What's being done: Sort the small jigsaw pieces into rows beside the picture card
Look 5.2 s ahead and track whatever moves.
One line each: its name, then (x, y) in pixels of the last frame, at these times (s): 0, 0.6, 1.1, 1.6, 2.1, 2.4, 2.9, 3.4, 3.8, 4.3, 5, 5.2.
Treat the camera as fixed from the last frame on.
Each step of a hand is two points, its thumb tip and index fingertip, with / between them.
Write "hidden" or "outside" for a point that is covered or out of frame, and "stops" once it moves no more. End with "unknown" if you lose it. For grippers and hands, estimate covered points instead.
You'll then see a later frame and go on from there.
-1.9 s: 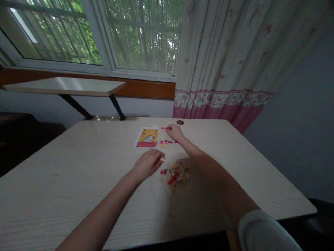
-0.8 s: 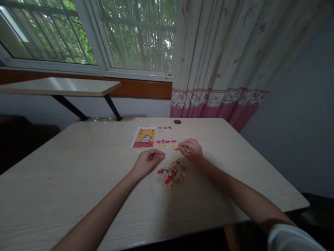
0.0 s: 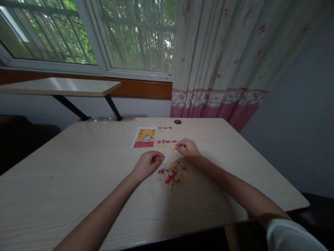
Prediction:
yellow jigsaw piece: hidden hidden hidden hidden (171, 166) (171, 165) (171, 158) (170, 157) (183, 146) (180, 150) (174, 145) (174, 145)
left hand: (162, 160)/(164, 160) (162, 160)/(164, 160) (162, 159)/(164, 160) (163, 160)/(165, 161) (168, 166)/(170, 166) (169, 167)/(171, 165) (169, 163)/(169, 158) (169, 162)/(168, 156) (163, 161)/(165, 160) (163, 162)/(164, 163) stops
right hand: (176, 147)/(176, 147) (173, 146)/(172, 147) (171, 145)/(171, 145) (172, 156)/(171, 155) (174, 168)/(172, 165) (173, 167)/(172, 165) (174, 160)/(173, 155) (174, 159)/(174, 158) (187, 146)/(186, 147) (182, 150)/(182, 150) (176, 145)/(176, 145) (176, 145)/(176, 145)

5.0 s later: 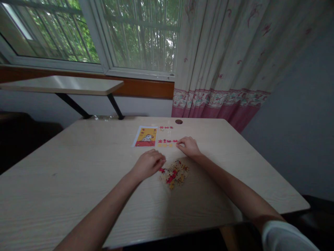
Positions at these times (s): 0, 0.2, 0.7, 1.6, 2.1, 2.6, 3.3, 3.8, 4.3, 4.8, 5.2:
red jigsaw piece: hidden hidden hidden (172, 161) (173, 161) (186, 145) (183, 137) (181, 129) (178, 128) stops
right hand: (177, 145)/(177, 145) (177, 145)/(177, 145) (178, 143)/(178, 143) (175, 163)/(175, 163) (176, 163)/(176, 163) (190, 147)/(189, 146) (186, 138)/(186, 138) (183, 129)/(183, 129) (180, 128)/(179, 129) (179, 128)/(179, 128) (176, 135)/(174, 135)

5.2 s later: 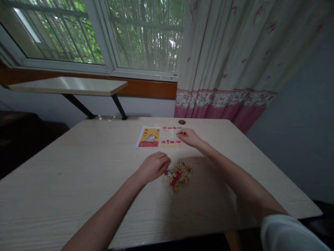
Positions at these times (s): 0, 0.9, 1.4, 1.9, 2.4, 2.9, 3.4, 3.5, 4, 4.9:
yellow jigsaw piece: hidden (176, 160) (175, 159) (176, 156) (186, 146) (178, 139) (170, 131) stops
left hand: (168, 163)/(170, 165) (172, 163)/(172, 161) (173, 163)/(173, 157) (171, 161)/(172, 153) (167, 162)/(168, 161) (168, 162)/(168, 162) (167, 162)/(168, 162) (167, 162)/(168, 162) (167, 161)/(167, 162) (169, 162)/(169, 165)
right hand: (179, 135)/(177, 135) (179, 157)/(179, 160) (177, 157)/(177, 159) (180, 157)/(179, 157) (188, 146)/(188, 146) (179, 138)/(179, 137) (173, 131)/(172, 131) (171, 131)/(171, 131) (170, 130)/(170, 130) (184, 171)/(182, 168)

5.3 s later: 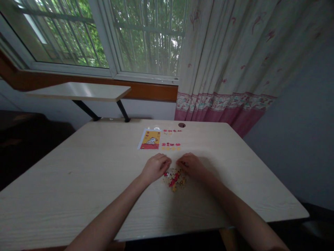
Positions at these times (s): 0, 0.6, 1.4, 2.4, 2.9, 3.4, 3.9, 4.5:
yellow jigsaw piece: hidden (174, 159) (182, 151) (185, 147) (177, 134) (174, 133) stops
right hand: (178, 163)/(178, 165) (176, 158)/(176, 160) (186, 151)/(184, 152) (189, 147)/(188, 147) (179, 133)/(178, 133) (176, 133)/(175, 133) (177, 136)/(175, 135) (177, 166)/(177, 167)

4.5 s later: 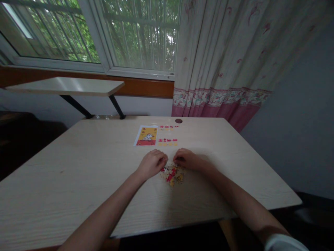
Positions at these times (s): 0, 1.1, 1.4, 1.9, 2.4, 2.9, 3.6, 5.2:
yellow jigsaw piece: hidden (170, 155) (179, 144) stops
white and black jigsaw piece: hidden hidden (177, 163) (177, 163) (177, 163) (177, 163) (177, 163) (171, 155)
left hand: (166, 160)/(167, 162) (165, 157)/(167, 158) (164, 153)/(165, 154) (164, 156)/(165, 156) (164, 156)/(166, 157) (164, 156)/(166, 157) (163, 156)/(165, 158) (171, 156)/(171, 158)
right hand: (175, 162)/(175, 163) (174, 156)/(174, 155) (182, 145)/(181, 145) (187, 144)/(186, 144) (183, 144)/(183, 143) (183, 144)/(182, 143) (179, 166)/(177, 162) (174, 158)/(173, 156)

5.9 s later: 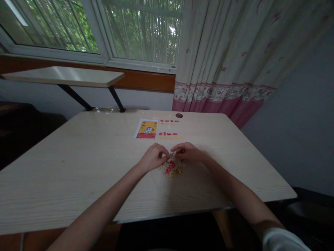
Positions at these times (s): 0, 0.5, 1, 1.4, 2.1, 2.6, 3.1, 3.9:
white and black jigsaw piece: (172, 155) (171, 150) (170, 153) (171, 147) (179, 137) (180, 136) (189, 124) (182, 122)
left hand: (169, 157)/(169, 158) (168, 151)/(169, 152) (168, 153)/(170, 154) (168, 149)/(169, 151) (165, 149)/(166, 149) stops
right hand: (174, 157)/(171, 153) (172, 153)/(171, 149) (174, 154)/(173, 153) (174, 149)/(175, 149) (183, 139)/(182, 138) (183, 138)/(182, 137) (191, 124)/(190, 125) (183, 122)/(182, 122)

